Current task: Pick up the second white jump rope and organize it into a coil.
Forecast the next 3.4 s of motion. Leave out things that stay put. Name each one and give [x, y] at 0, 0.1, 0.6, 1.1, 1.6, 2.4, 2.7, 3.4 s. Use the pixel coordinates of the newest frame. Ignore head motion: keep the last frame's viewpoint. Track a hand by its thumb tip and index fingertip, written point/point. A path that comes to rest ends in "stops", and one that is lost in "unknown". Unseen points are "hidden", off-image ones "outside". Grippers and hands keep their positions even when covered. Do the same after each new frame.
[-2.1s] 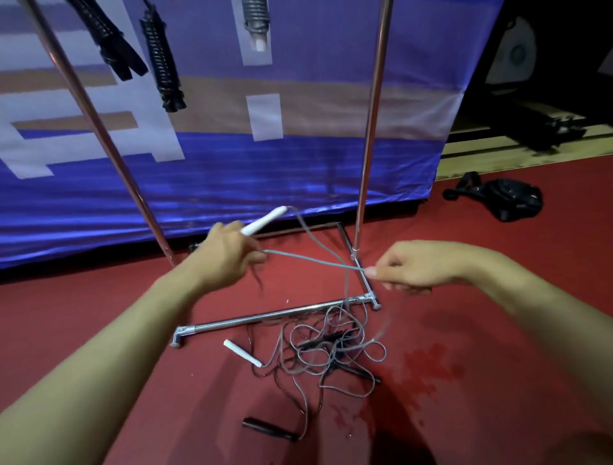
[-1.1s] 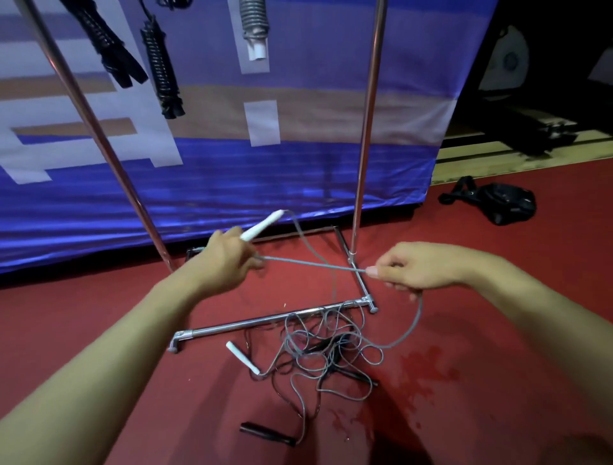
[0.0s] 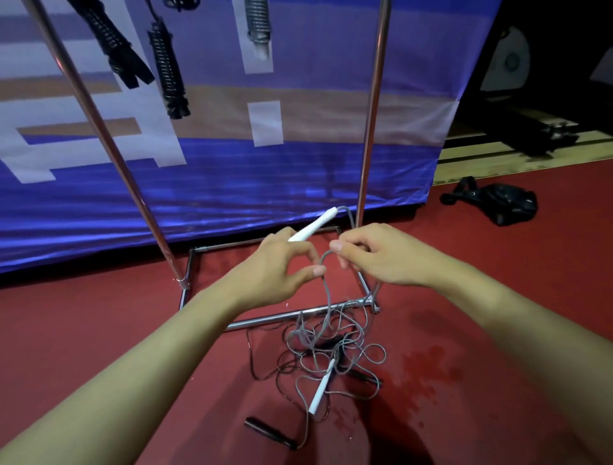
white-handled jump rope with gray cord: [312, 226] [313, 226] [222, 218] [315, 230] [206, 221] [247, 226] [253, 231] [337, 242]
left hand: [324, 269]/[321, 265] [328, 272]/[330, 256] [223, 252]/[221, 255] [327, 269]/[315, 282] [216, 258]/[214, 255] [252, 259]/[247, 267] [253, 246]/[250, 231] [351, 263]/[341, 267]
right hand: [330, 242]/[346, 267] [332, 242]/[345, 268] [376, 266]/[406, 281] [333, 255]/[354, 278] [362, 280]/[389, 294] [353, 293]/[379, 309] [356, 244]/[364, 264] [361, 195]/[332, 203]

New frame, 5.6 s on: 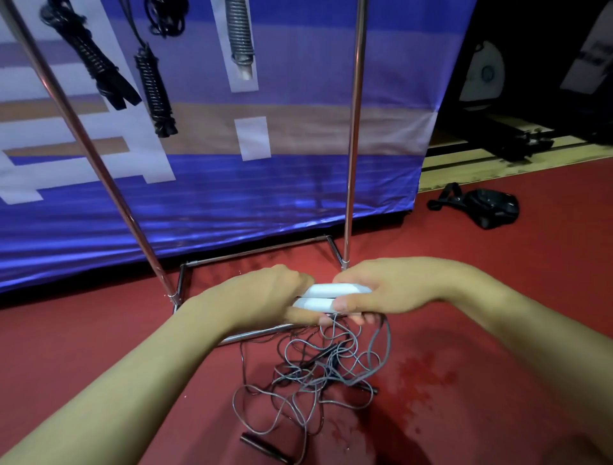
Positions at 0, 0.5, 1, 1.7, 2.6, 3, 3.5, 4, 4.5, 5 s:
white-handled jump rope with gray cord: [321, 296] [327, 282] [321, 293] [311, 285] [294, 282] [290, 277] [301, 297] [310, 301] [292, 283] [292, 278]
left hand: [327, 324]/[291, 308] [315, 285]/[310, 279] [308, 288]/[301, 282] [296, 280]/[289, 273] [296, 282]/[273, 277] [299, 287]/[276, 290] [293, 295]/[282, 297] [302, 308]/[275, 308] [295, 296]/[277, 301] [299, 290]/[270, 301]
right hand: [330, 302]/[347, 314] [317, 288]/[340, 302] [344, 275]/[362, 288] [319, 272]/[342, 282] [308, 278]/[317, 284] [316, 271]/[310, 273] [326, 281]/[332, 275] [319, 247]/[318, 254] [328, 247]/[341, 260] [352, 244]/[361, 249]

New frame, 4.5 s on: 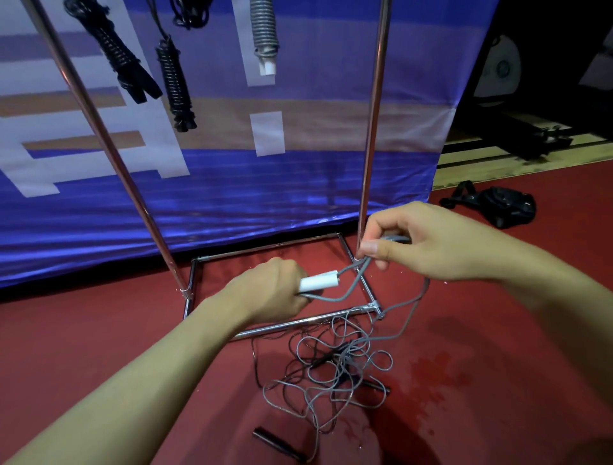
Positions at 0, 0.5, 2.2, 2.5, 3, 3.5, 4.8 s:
white-handled jump rope with gray cord: [316, 283] [315, 277] [316, 277] [330, 292] [293, 241] [331, 291] [299, 242]
left hand: [317, 295]/[297, 300] [321, 289]/[292, 300] [337, 293]/[284, 298] [355, 308]/[295, 307] [288, 255]/[272, 267] [324, 290]/[305, 293] [298, 250]/[281, 258]
right hand: [358, 247]/[371, 261] [378, 244]/[387, 249] [355, 208]/[368, 233] [336, 219]/[343, 234] [320, 279]/[322, 291] [343, 258]/[335, 261] [322, 261]/[320, 270]

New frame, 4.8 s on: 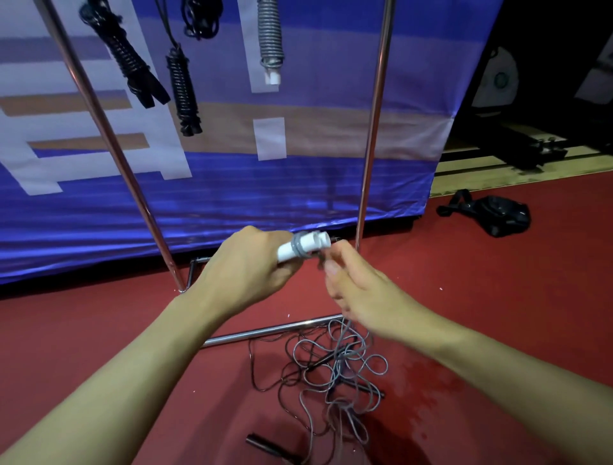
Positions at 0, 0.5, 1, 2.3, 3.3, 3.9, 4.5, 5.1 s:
white-handled jump rope with gray cord: [301, 246] [309, 249] [312, 291] [314, 224] [320, 231] [320, 239] [352, 292] [347, 335]
left hand: [299, 254]/[283, 261] [298, 256]/[286, 263] [307, 291]/[288, 285] [334, 261]/[334, 232] [325, 264]/[335, 249] [324, 264]/[333, 262] [337, 331]/[352, 325] [338, 355]/[332, 359]
right hand: [322, 265]/[320, 274] [324, 272]/[329, 262] [319, 299]/[335, 287] [324, 237]/[326, 251] [331, 260]/[334, 278] [335, 278]/[345, 299] [355, 318]/[349, 318] [322, 303]/[321, 298]

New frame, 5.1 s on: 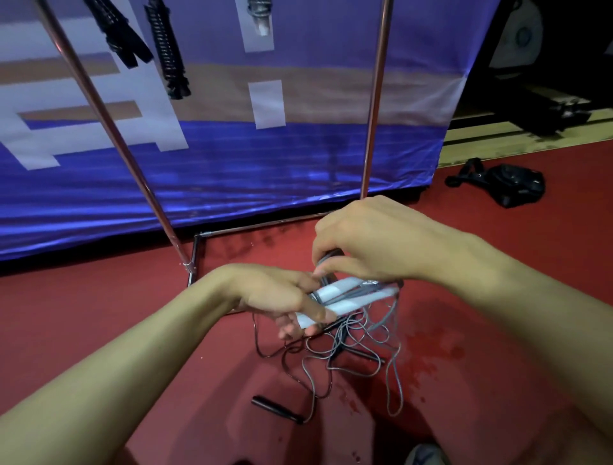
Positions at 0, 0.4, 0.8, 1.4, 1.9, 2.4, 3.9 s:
white-handled jump rope with gray cord: [340, 299] [317, 242] [310, 232] [313, 227] [309, 235] [304, 241] [290, 227]
left hand: [331, 320]/[324, 323] [316, 272]/[321, 268] [312, 262]/[318, 263] [316, 231]/[326, 254] [311, 242]/[331, 250] [303, 258]/[323, 261] [290, 237]/[277, 239]
right hand: [313, 267]/[314, 263] [335, 243]/[340, 256] [324, 264]/[320, 266] [323, 268]/[331, 279] [334, 277]/[321, 275] [346, 269]/[349, 279] [373, 229]/[358, 241]

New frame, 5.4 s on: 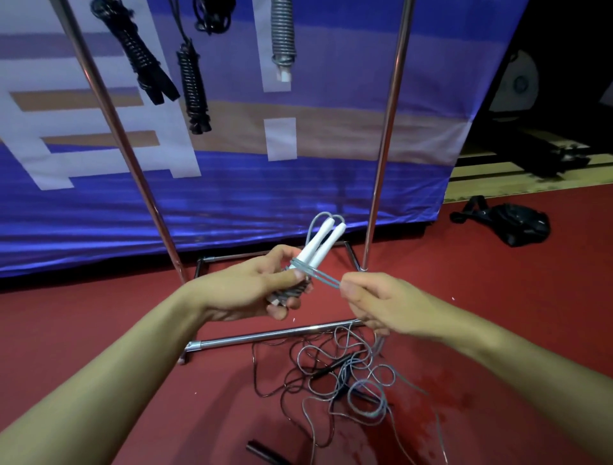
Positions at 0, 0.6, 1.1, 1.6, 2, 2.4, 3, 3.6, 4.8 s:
white-handled jump rope with gray cord: [307, 259] [313, 257] [334, 272] [353, 333] [341, 339] [320, 280] [299, 242] [294, 239] [339, 342]
left hand: [311, 274]/[310, 265] [312, 262]/[318, 277] [339, 279]/[324, 307] [353, 351]/[348, 350] [345, 348]/[336, 348] [327, 291]/[310, 293] [294, 227]/[303, 256] [289, 236]/[298, 255] [339, 357]/[334, 355]
right hand: [338, 284]/[356, 306] [337, 300]/[342, 321] [350, 290]/[349, 301] [360, 255]/[325, 261] [367, 236]/[356, 230] [379, 222]/[385, 188] [357, 283]/[345, 266] [357, 287]/[368, 301] [350, 309]/[326, 293]

